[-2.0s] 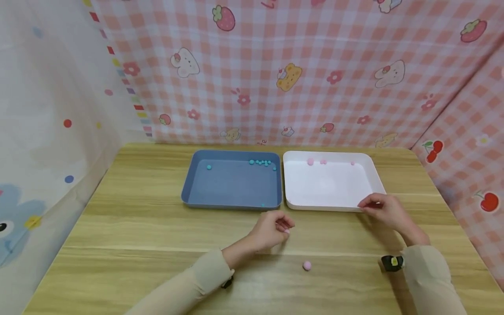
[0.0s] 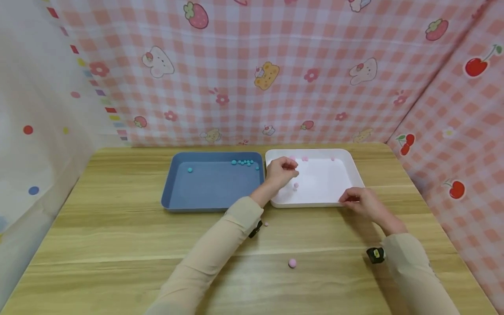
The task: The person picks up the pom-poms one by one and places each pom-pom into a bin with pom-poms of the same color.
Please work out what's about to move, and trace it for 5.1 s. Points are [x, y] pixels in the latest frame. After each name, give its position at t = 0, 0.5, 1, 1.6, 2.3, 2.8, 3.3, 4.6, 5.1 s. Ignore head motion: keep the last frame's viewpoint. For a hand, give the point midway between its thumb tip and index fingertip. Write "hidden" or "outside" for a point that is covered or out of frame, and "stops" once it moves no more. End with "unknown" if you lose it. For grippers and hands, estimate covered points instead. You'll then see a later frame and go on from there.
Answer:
large pink pom-pom: [292, 262] [292, 262] [292, 262] [292, 262] [292, 262] [293, 262] [293, 261] [299, 206] [302, 185]
left hand: [294, 169] [293, 177] [292, 196] [300, 229] [299, 251] [294, 256] [293, 255] [299, 201] [302, 181]

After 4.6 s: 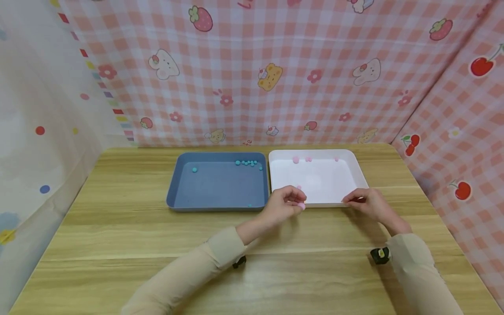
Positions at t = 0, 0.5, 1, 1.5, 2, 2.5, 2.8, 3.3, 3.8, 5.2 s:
large pink pom-pom: [302, 206] [306, 185] [308, 171] [351, 186] stops
left hand: [302, 201] [305, 181] [306, 167] [307, 163] [297, 166] [289, 180] [284, 188] [278, 208] [274, 216] [272, 225]

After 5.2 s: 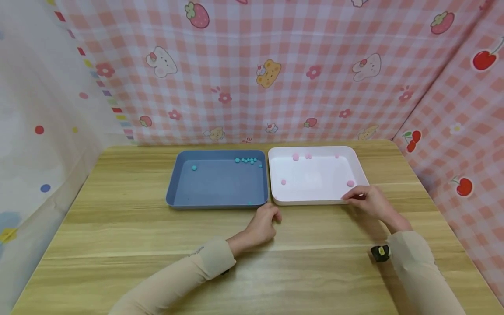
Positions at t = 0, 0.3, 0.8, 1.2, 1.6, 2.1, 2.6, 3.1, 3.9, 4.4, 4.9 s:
small pink pom-pom: [273, 220] [274, 219] [283, 205] [291, 183] [296, 168] [297, 162] [286, 189] stops
left hand: [271, 222] [271, 221] [282, 206] [289, 181] [294, 166] [295, 159] [292, 159] [282, 168] [266, 197] [262, 213] [261, 219]

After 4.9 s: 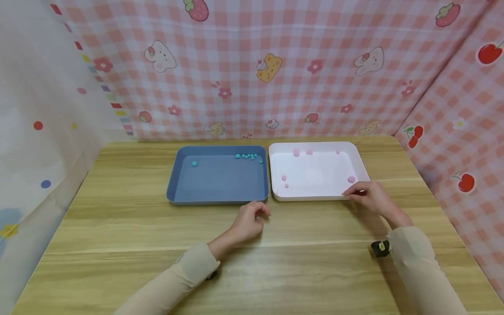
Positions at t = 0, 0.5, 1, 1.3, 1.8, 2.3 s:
small pink pom-pom: [258, 217] [260, 218] [265, 219] [269, 221] [281, 201] hidden
left hand: [261, 216] [260, 218] [262, 219] [265, 218] [279, 200] unknown

